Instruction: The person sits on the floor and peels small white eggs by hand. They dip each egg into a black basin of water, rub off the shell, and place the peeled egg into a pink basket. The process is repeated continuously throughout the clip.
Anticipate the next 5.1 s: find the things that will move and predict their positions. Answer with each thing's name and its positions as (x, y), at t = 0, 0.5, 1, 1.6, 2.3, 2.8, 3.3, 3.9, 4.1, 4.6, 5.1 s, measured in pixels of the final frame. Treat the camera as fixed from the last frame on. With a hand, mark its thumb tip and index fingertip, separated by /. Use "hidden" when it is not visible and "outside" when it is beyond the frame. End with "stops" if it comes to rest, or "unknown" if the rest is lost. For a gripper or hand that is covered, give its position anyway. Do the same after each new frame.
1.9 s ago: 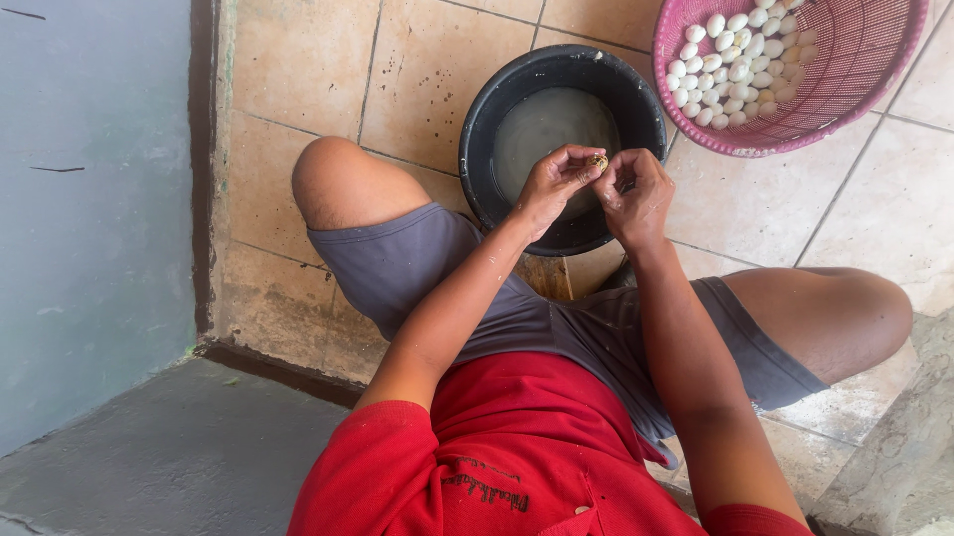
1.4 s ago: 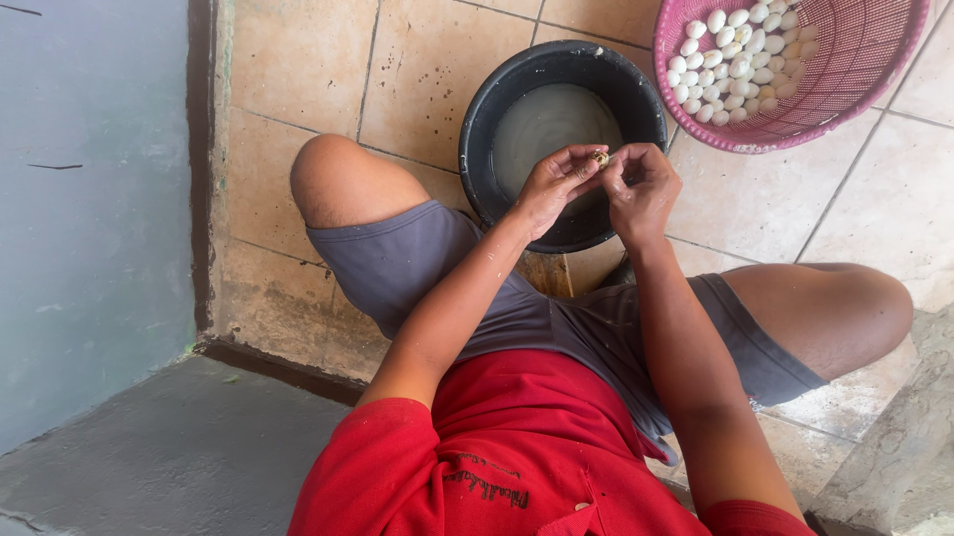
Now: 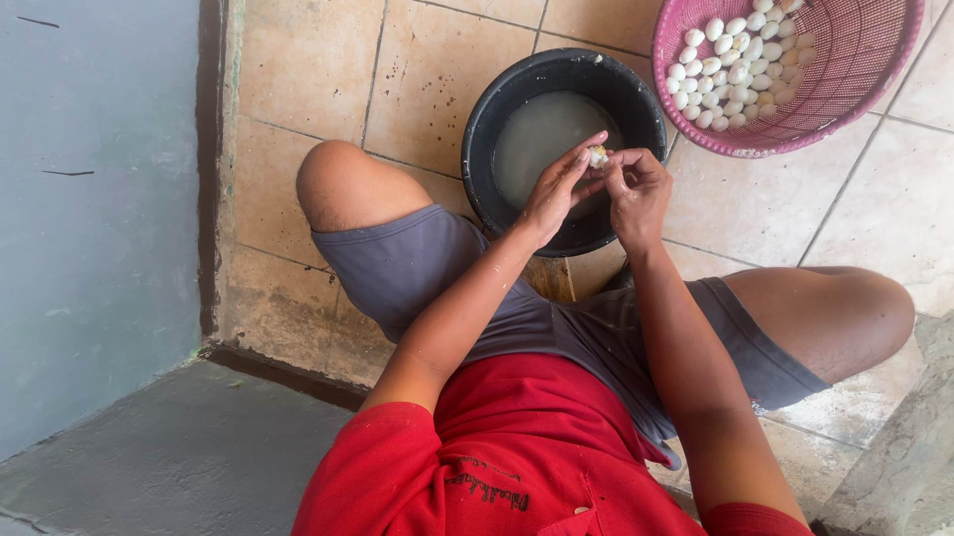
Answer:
small quail egg: (596, 156) (579, 147) (593, 157) (574, 147) (584, 155) (589, 154) (587, 162) (570, 157) (572, 154) (585, 160) hidden
left hand: (585, 155)/(605, 140) (583, 156)/(589, 122) (591, 165)/(598, 134) (573, 147)/(585, 128) (585, 154)/(597, 128) (583, 149)/(599, 130) (585, 161)/(601, 144) (560, 147)/(579, 135) (565, 148)/(581, 136) (583, 156)/(596, 142) (567, 166)/(570, 172)
right hand: (608, 158)/(609, 161) (609, 166)/(612, 154) (606, 163)/(610, 166) (608, 163)/(612, 151) (597, 161)/(600, 157) (608, 158)/(608, 159) (630, 149)/(629, 153) (635, 145)/(637, 148) (591, 171)/(599, 155) (597, 168)/(604, 163) (603, 185)/(601, 177)

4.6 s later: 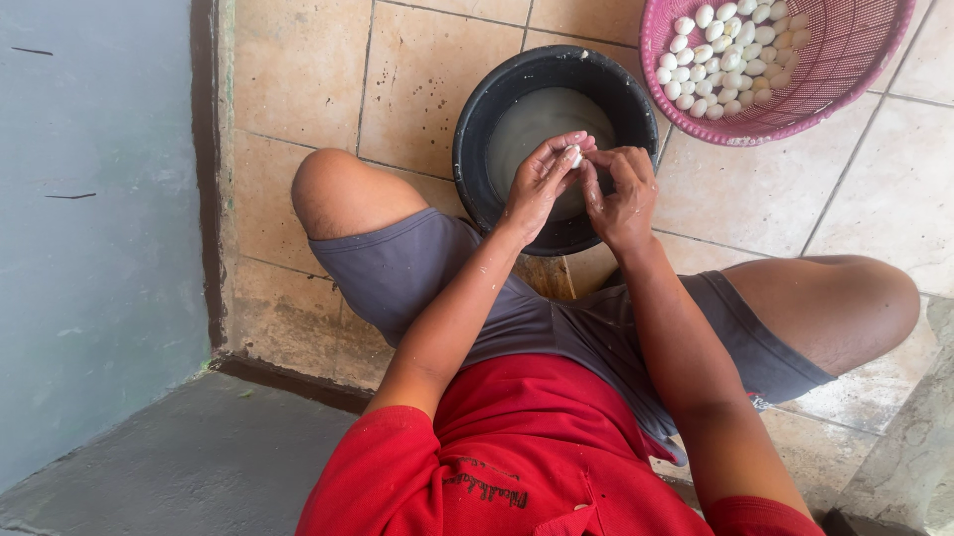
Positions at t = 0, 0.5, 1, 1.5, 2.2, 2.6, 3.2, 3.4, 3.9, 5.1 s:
small quail egg: hidden hidden hidden hidden hidden hidden (544, 191) (542, 165) (578, 172) (582, 155)
left hand: (572, 152)/(584, 138) (560, 162)/(564, 168) (554, 163)/(557, 155) (629, 73)/(644, 69) (544, 210)/(539, 197) (552, 218)/(544, 212) (551, 208)/(548, 185) (559, 167)/(544, 162) (574, 154)/(581, 170) (588, 154)/(598, 153)
right hand: (586, 164)/(592, 159) (595, 180)/(592, 172) (569, 204)/(574, 201) (567, 208)/(574, 200) (567, 204)/(572, 200) (567, 202)/(573, 199) (565, 203)/(571, 198) (564, 202)/(573, 185) (569, 181)/(584, 164) (587, 164)/(601, 161)

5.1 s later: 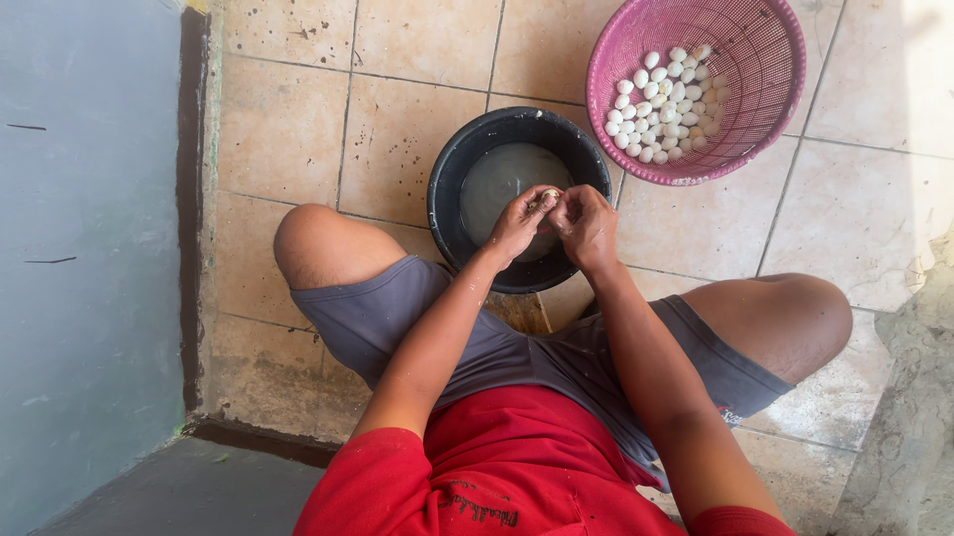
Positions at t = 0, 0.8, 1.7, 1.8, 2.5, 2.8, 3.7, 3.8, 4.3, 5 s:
left hand: (553, 196)/(563, 196) (544, 198)/(560, 193) (543, 194)/(554, 184) (545, 195)/(557, 187) (538, 187)/(551, 186) (533, 187)/(554, 187) (536, 194)/(547, 181) (543, 196)/(551, 182) (549, 198)/(557, 183) (534, 185)/(548, 178)
right hand: (553, 205)/(565, 202) (553, 202)/(555, 200) (554, 201)/(557, 198) (561, 200)/(562, 201) (574, 193)/(573, 199) (578, 194)/(578, 197) (549, 202)/(557, 191) (551, 201)/(558, 189) (562, 196)/(566, 195) (585, 189)/(584, 190)

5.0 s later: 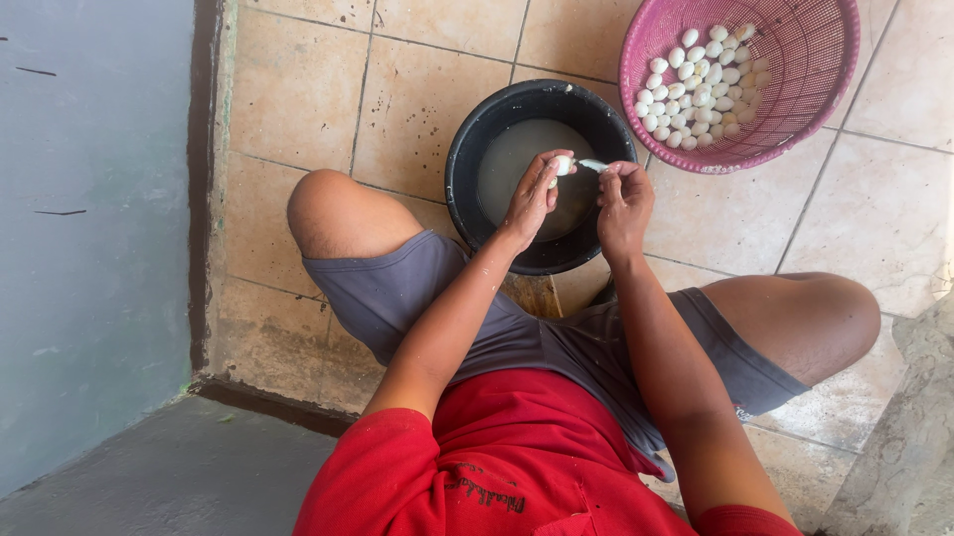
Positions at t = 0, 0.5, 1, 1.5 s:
small quail egg: (560, 165) (578, 173) (582, 172) (543, 180)
left hand: (556, 162)/(571, 155) (577, 174)/(588, 161) (575, 171)/(592, 157) (555, 177)/(550, 180)
right hand: (609, 169)/(608, 170) (593, 173)/(598, 175) (602, 170)/(599, 174) (592, 182)/(592, 174)

